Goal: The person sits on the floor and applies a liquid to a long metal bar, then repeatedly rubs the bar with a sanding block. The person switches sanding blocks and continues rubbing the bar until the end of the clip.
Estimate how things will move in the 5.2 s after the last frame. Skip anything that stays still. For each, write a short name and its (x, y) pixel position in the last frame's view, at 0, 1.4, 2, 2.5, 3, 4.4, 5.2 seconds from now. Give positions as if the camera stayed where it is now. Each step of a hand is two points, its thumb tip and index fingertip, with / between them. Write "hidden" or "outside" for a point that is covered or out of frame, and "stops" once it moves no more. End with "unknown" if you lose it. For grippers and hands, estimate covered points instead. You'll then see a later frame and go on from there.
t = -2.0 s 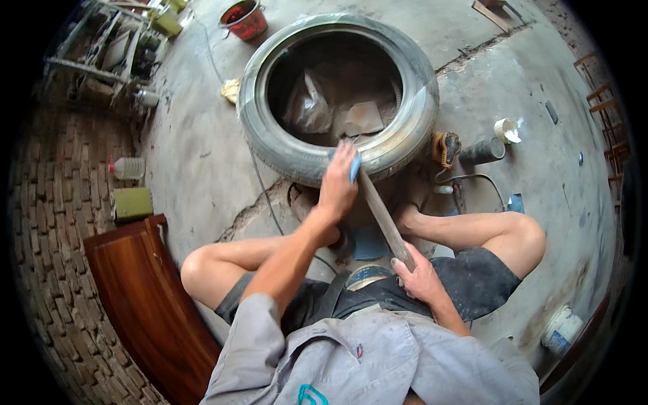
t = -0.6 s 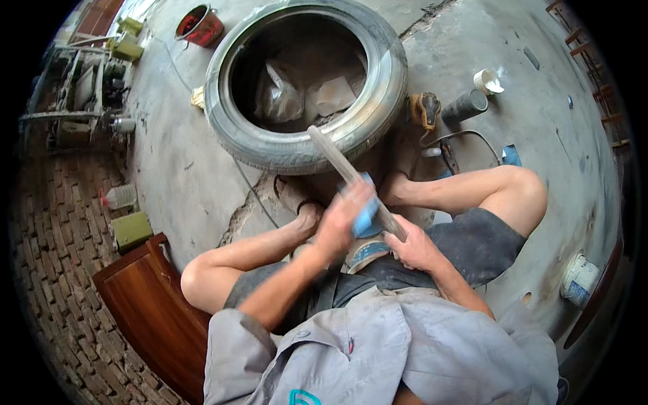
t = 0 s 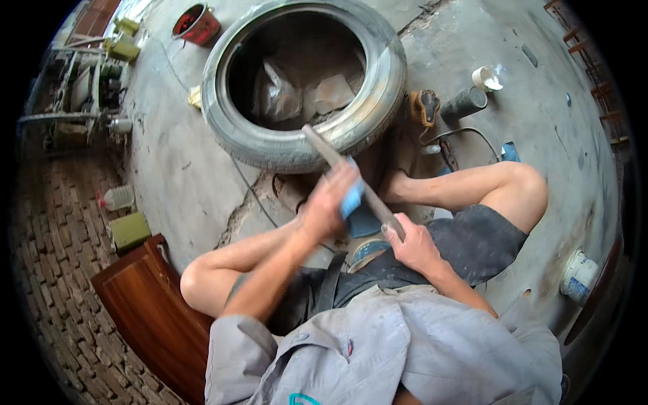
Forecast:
blue-backed folded sandpaper: (349, 192) (360, 203) (326, 158) (372, 222) (317, 161) (324, 157) (375, 220)
left hand: (343, 197)/(357, 168) (346, 203)/(361, 177) (332, 187)/(344, 155) (348, 214)/(368, 186) (329, 180)/(337, 150) (335, 199)/(346, 163) (350, 210)/(369, 189)
right hand: (389, 230)/(395, 219) (384, 229)/(395, 222) (382, 230)/(393, 225) (382, 231)/(392, 226) (381, 230)/(391, 233) (382, 230)/(396, 226) (383, 232)/(396, 227)

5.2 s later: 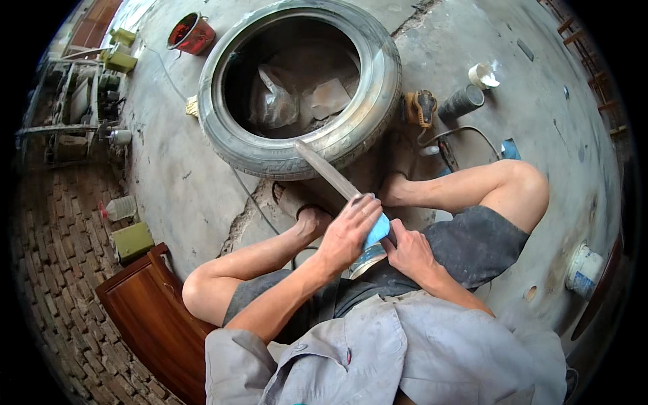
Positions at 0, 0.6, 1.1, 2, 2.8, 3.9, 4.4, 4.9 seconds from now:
blue-backed folded sandpaper: (374, 225) (325, 182) (363, 222) (334, 189) (352, 206) (355, 196) (324, 172) (370, 230)
left hand: (348, 216)/(366, 194) (334, 200)/(342, 173) (353, 220)/(365, 194) (336, 198)/(338, 167) (354, 196)/(349, 175) (350, 200)/(354, 176) (329, 184)/(333, 158) (356, 226)/(370, 200)

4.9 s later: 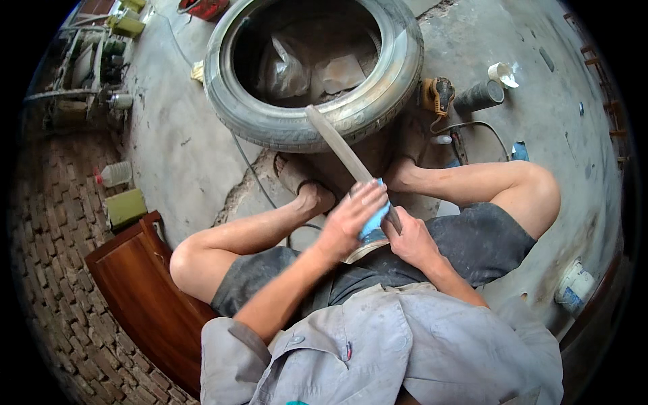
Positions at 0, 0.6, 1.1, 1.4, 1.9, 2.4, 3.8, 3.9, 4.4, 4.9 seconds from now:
long gray-brown bar: (361, 173) (359, 174) (343, 165) (334, 183) (328, 201) (331, 201) (335, 192) (335, 196) stops
blue-backed folded sandpaper: (373, 213) (321, 129) (356, 187) (338, 200) (384, 134) (337, 172) (331, 119) (331, 133) (331, 142) (336, 140)
left hand: (357, 207)/(376, 181) (329, 129)/(330, 114) (342, 180)/(349, 178) (327, 194)/(340, 190) (338, 219)/(327, 207) (342, 238)/(323, 218) (346, 240)/(327, 220) (347, 241)/(327, 222) (345, 242)/(332, 230) (348, 243)/(335, 232)
right hand: (381, 220)/(391, 216) (379, 221)/(393, 219) (366, 229)/(373, 208) (363, 223)/(367, 201) (382, 146)/(372, 127) (347, 193)/(325, 165) (327, 147)/(323, 120) (326, 152)/(323, 123) (327, 166)/(322, 137) (329, 163)/(322, 139)

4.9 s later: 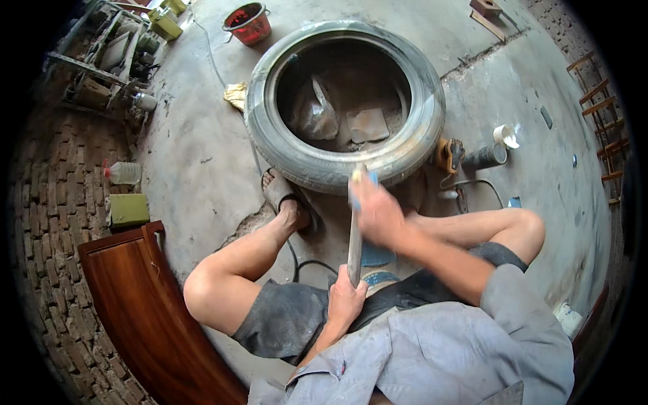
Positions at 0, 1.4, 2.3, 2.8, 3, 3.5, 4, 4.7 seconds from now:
blue-backed folded sandpaper: (362, 188) (366, 263) (368, 173) (369, 210) (363, 166) (370, 221) (374, 193) (374, 198)
left hand: (361, 281)/(350, 271) (367, 280)/(363, 278) (368, 277)/(358, 271) (372, 276)/(362, 276) stops
right hand: (354, 208)/(351, 186) (385, 246)/(356, 239) (368, 202)/(352, 184) (364, 219)/(355, 195) (357, 189)/(352, 167) (367, 228)/(357, 204) (384, 216)/(356, 201) (387, 228)/(357, 216)

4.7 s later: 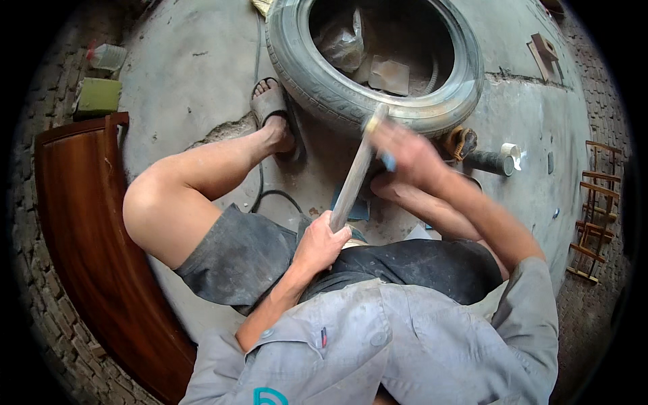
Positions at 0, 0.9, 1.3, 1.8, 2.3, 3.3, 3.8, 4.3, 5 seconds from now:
blue-backed folded sandpaper: (385, 148) (369, 175) (387, 144) (349, 229) (388, 119) (386, 116) (357, 170) (386, 112) (355, 210)
right hand: (384, 185)/(362, 158) (377, 190)/(355, 161) (387, 184)/(362, 153) (370, 228)/(347, 204) (374, 148)/(374, 119) (364, 135)/(373, 114) (350, 173)/(357, 146) (372, 132)/(374, 104) (383, 205)/(353, 187)

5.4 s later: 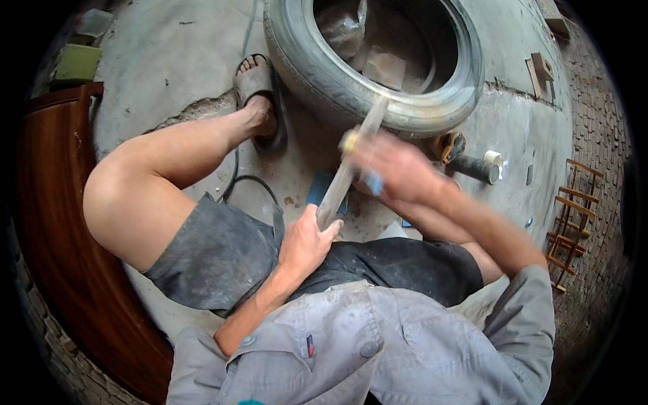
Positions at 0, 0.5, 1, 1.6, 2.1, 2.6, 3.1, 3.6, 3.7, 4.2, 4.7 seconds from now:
blue-backed folded sandpaper: (364, 167) (368, 166) (353, 198) (341, 226) (383, 134) (334, 226) (367, 158) (378, 120) (361, 163) (378, 107) (359, 150)
left hand: (339, 224)/(320, 220) (338, 227)/(325, 222) (335, 231)/(330, 225) (334, 231)/(331, 226) (336, 232)/(332, 223) (337, 233)/(334, 223) (336, 236)/(334, 226) (333, 237)/(331, 224) (332, 236)/(330, 224) (327, 230)/(317, 220) (336, 227)/(317, 219)
right hand: (374, 185)/(353, 151) (382, 186)/(357, 156) (373, 204)/(345, 175) (362, 234)/(330, 211) (374, 177)/(354, 141) (354, 226)/(331, 202) (367, 179)/(354, 148) (364, 141)/(369, 112) (353, 164)/(361, 133) (362, 130)/(372, 104) (356, 154)/(365, 125)

